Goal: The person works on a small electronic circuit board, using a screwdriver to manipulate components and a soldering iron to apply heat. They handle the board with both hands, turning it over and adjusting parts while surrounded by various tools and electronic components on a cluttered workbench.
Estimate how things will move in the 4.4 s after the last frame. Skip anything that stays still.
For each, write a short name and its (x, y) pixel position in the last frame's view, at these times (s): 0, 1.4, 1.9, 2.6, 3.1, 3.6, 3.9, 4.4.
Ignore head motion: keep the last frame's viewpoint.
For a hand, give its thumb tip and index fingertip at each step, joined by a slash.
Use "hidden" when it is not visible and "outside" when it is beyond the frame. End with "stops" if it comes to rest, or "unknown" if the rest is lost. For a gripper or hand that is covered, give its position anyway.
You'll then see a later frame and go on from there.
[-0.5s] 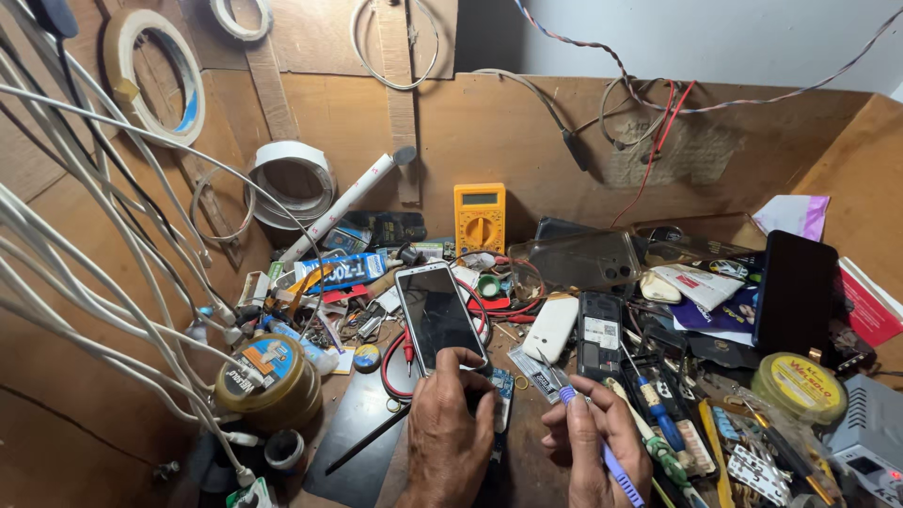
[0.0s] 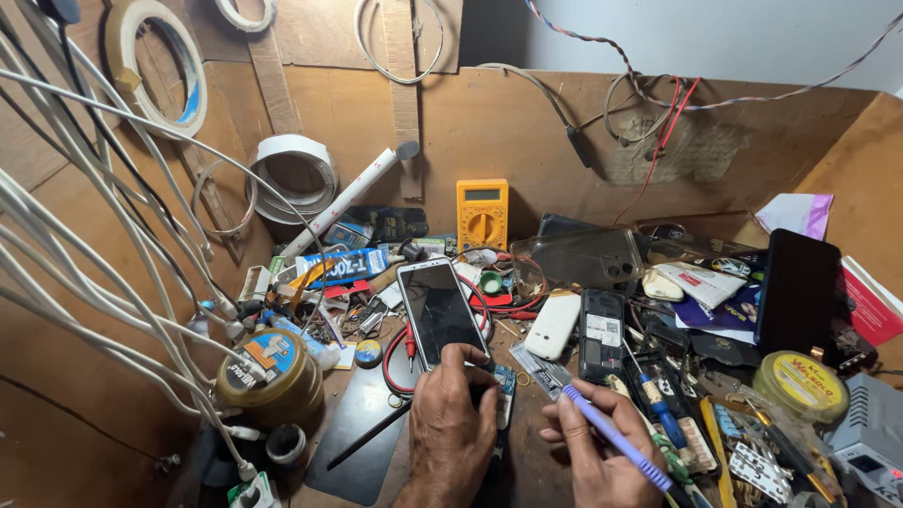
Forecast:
right hand: (569, 400)/(572, 388) (556, 419)/(560, 415) (554, 417)/(557, 411) stops

